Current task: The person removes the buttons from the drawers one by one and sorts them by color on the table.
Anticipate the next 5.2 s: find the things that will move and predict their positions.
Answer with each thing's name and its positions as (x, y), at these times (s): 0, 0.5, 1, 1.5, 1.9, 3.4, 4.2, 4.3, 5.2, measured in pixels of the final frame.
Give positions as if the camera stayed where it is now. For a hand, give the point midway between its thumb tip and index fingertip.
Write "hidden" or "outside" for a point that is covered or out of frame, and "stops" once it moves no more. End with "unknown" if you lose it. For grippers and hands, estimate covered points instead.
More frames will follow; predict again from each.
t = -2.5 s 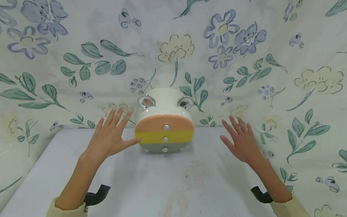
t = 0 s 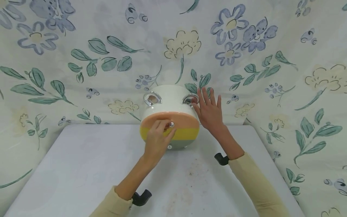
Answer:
orange drawer: (170, 121) (170, 121) (170, 122) (170, 127) (171, 132) (171, 142) stops
left hand: (166, 126) (166, 125) (166, 126) (166, 132) (166, 139) (167, 152) (144, 137) (140, 132) (144, 126)

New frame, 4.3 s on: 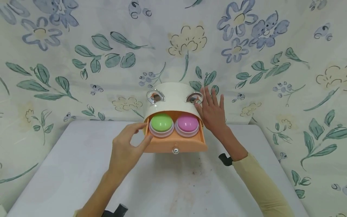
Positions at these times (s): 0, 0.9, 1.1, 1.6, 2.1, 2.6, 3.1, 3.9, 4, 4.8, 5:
green button: (162, 124) (162, 124) (162, 124) (162, 124) (162, 125) (162, 126) (162, 125) (132, 122) (126, 122) (93, 137) (88, 138)
left hand: (142, 131) (147, 124) (148, 124) (150, 124) (151, 124) (152, 125) (152, 124) (122, 121) (116, 123) (84, 135) (78, 136)

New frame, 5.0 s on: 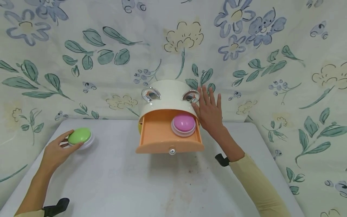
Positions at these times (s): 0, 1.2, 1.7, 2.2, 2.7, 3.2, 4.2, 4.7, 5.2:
green button: (81, 137) (71, 143) stops
pink button: (184, 124) (184, 124) (184, 124) (184, 124) (184, 124) (184, 124) (184, 125) (177, 125) (158, 120)
left hand: (71, 136) (60, 138) (90, 120) (135, 118) (165, 126) (172, 125) (175, 124) (167, 124) (147, 120)

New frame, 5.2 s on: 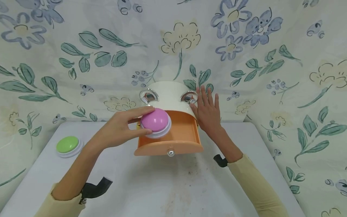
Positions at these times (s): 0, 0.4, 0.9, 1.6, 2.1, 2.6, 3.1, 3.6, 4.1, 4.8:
pink button: (156, 122) (121, 122) (99, 130) (95, 141) stops
left hand: (145, 122) (110, 122) (89, 129) (86, 139) (85, 141) (85, 141) (86, 137) (105, 140) (139, 160) (162, 157)

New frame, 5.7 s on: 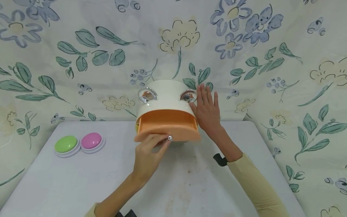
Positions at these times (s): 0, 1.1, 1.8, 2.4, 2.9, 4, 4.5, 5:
orange drawer: (168, 131) (167, 118) stops
yellow drawer: hidden (167, 132) (167, 132) (167, 132) (167, 133) (167, 151) (168, 158) (168, 158)
left hand: (162, 140) (161, 123) (157, 133) (162, 135) (161, 137) (162, 159) (163, 167) (163, 170)

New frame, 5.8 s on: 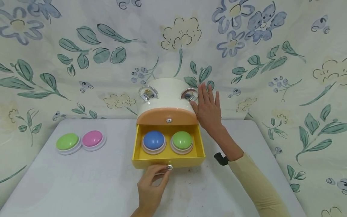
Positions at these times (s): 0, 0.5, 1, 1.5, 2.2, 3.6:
blue button: (154, 141) (154, 141) (154, 141) (155, 142) (157, 140) (115, 134)
left hand: (160, 168) (148, 153) (148, 137) (151, 142) (152, 140) (110, 132)

